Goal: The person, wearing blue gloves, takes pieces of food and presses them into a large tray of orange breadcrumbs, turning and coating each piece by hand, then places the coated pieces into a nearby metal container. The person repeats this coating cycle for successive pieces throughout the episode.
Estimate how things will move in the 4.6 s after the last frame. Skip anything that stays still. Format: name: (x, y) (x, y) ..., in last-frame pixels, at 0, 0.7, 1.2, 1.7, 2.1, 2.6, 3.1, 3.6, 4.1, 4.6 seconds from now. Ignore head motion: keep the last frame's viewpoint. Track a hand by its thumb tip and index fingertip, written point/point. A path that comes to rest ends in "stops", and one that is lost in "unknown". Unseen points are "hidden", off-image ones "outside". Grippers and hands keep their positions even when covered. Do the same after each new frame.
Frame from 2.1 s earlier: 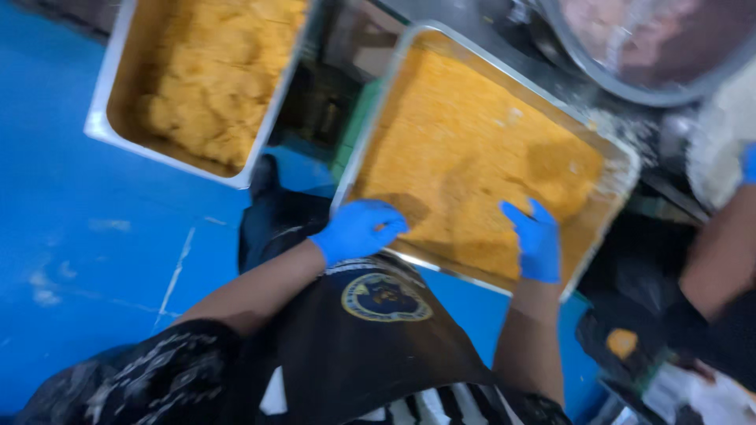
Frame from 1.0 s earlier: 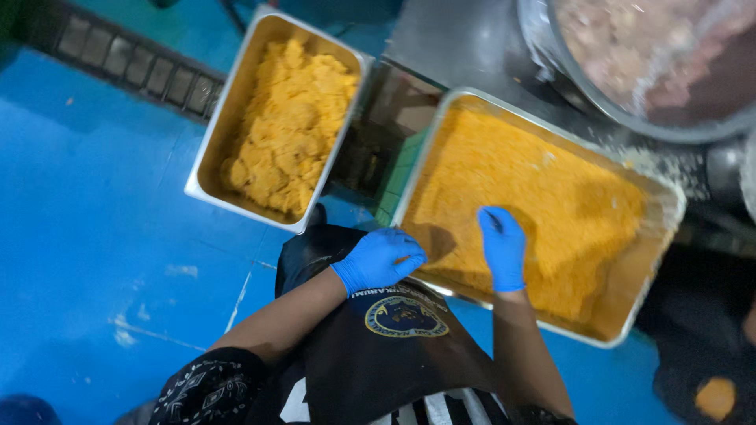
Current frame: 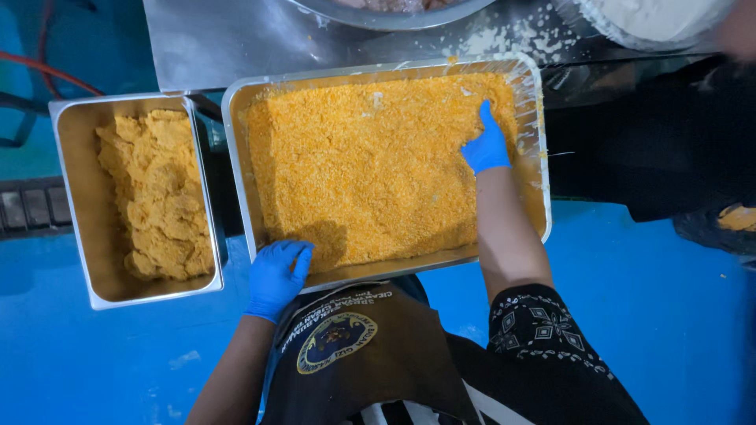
large breaded chicken fillet: (475, 123) (450, 154) (383, 187) (377, 178) (405, 173) (397, 169) stops
right hand: (485, 93)/(461, 92) (442, 176)/(443, 164) (423, 218)/(430, 198) (379, 191)/(382, 161) (422, 175)/(423, 162) (397, 222)/(407, 204) (376, 181)/(401, 138) (356, 203)/(378, 152) (357, 264)/(339, 236) (414, 204)/(410, 194)

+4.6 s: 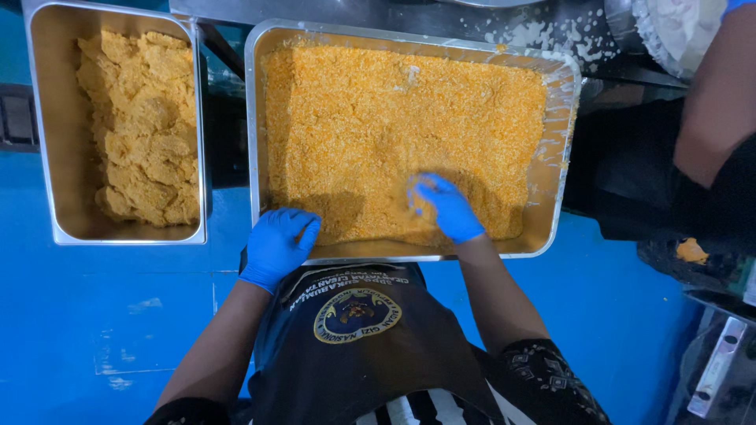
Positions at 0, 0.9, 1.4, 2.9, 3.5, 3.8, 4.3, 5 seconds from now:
large breaded chicken fillet: (416, 159) (423, 157) (448, 142) (419, 150) (444, 166) (346, 129) (351, 142) (351, 142)
left hand: (316, 226)/(313, 221) (316, 221)/(314, 219) (317, 223)/(315, 220) (323, 225)/(319, 222) (318, 256)/(318, 250) (321, 254)/(317, 248) (322, 259)/(316, 251) (326, 253)/(316, 249)
right hand: (419, 192)/(417, 181) (442, 149)/(436, 166) (450, 158)/(457, 138) (438, 150)/(426, 144) (464, 179)/(456, 158) (380, 125)/(366, 104) (399, 187)/(410, 179) (366, 131)/(360, 129)

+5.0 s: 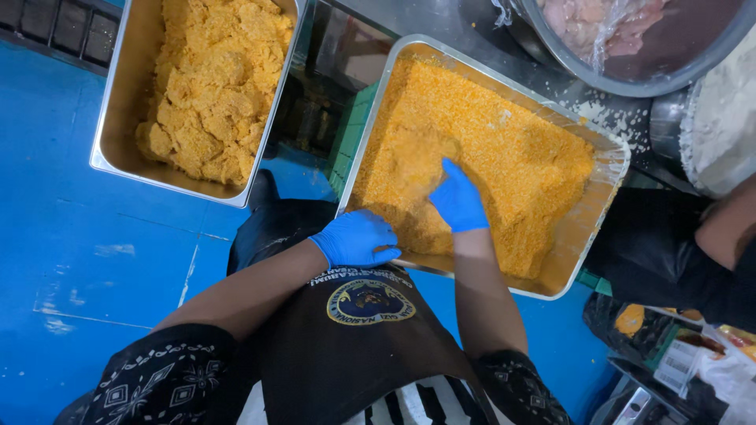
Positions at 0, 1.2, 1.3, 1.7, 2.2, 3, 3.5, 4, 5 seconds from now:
large breaded chicken fillet: (417, 153) (417, 153) (417, 153) (417, 153) (454, 181) (428, 144) (428, 144) (428, 144) (449, 182)
left hand: (396, 256)/(383, 249) (391, 262)/(382, 252) (390, 258)/(380, 249) (392, 259)/(377, 251) (392, 258)/(380, 250) (393, 258)/(380, 250) (393, 256)/(383, 248) (392, 252)/(381, 245) (429, 189)/(424, 180)
right hand: (447, 158)/(437, 153) (398, 195)/(435, 165) (392, 191)/(434, 159) (430, 186)/(440, 163) (465, 182)/(470, 170) (458, 183)/(449, 176) (412, 151)/(457, 122) (368, 175)/(395, 131) (467, 190)/(461, 172)

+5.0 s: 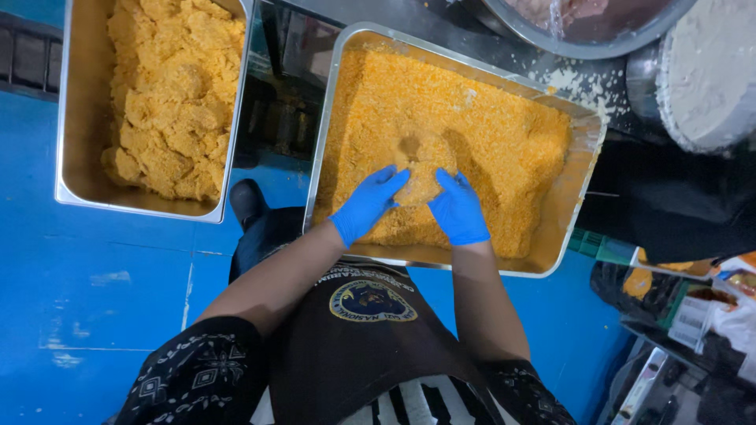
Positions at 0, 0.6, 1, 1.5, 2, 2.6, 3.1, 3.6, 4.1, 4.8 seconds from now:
large breaded chicken fillet: (422, 168) (420, 178) (415, 175) (407, 170) (440, 184) (428, 175) (373, 170) (371, 155) stops
small breaded chicken piece: hidden hidden hidden hidden hidden hidden (433, 169) (446, 188) stops
left hand: (404, 177)/(400, 169) (396, 181)/(395, 173) (388, 175)/(384, 166) (361, 171)/(361, 164) (417, 182)/(409, 169) (408, 170)/(400, 156) (361, 169)/(350, 159) (351, 208)/(342, 188) (364, 215)/(362, 202) (352, 232)/(355, 220)
right hand: (442, 173)/(434, 156) (438, 178)/(445, 164) (434, 182)/(453, 165) (488, 180)/(492, 174) (465, 190)/(469, 180) (454, 169)/(431, 158) (427, 176)/(428, 161) (382, 213)/(399, 194) (388, 170)/(404, 143) (450, 179)/(481, 172)

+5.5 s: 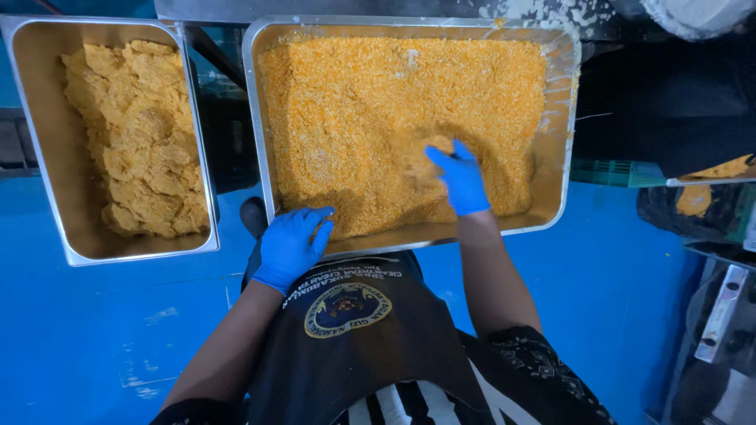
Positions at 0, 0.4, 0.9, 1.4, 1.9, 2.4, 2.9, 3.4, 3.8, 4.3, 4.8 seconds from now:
large breaded chicken fillet: (321, 148) (321, 148) (321, 148) (321, 148) (321, 148) (321, 148) (326, 156) (331, 164) (359, 152) (333, 146) (333, 146)
small breaded chicken piece: (428, 157) (427, 157) (427, 157) (427, 157) (416, 149) (392, 132) hidden hidden hidden hidden hidden
left hand: (330, 226)/(329, 212) (328, 228)/(328, 215) (329, 226)/(329, 214) (332, 226)/(332, 213) (338, 223)/(335, 209) (341, 218)/(333, 217) (339, 215)/(334, 213) (340, 228)/(333, 227) stops
right hand: (429, 149)/(441, 135) (451, 199)/(478, 163) (420, 149)/(461, 126) (411, 145)/(438, 117) (432, 149)/(434, 140) (427, 126)/(424, 114) (318, 159)/(314, 110) (346, 180)/(338, 151) (401, 161)/(411, 136) (398, 151)/(399, 136) (311, 178)/(331, 123)

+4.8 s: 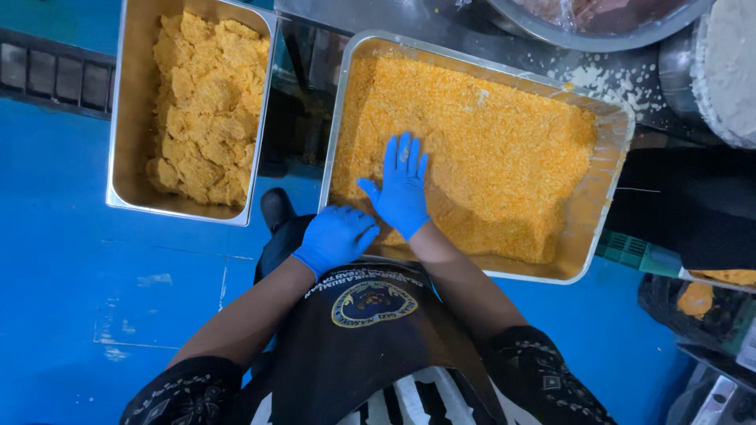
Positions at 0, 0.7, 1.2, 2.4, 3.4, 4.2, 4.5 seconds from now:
large breaded chicken fillet: (392, 159) (409, 159) (451, 167) hidden hidden hidden hidden
breaded chicken piece: hidden hidden hidden hidden (501, 149) (423, 181) (423, 181)
right hand: (357, 183)/(391, 139) (430, 160)/(432, 155) (471, 172)/(472, 155) (393, 201)/(389, 167) (530, 131)/(514, 120) (481, 214)/(509, 182) (461, 231)/(458, 204)

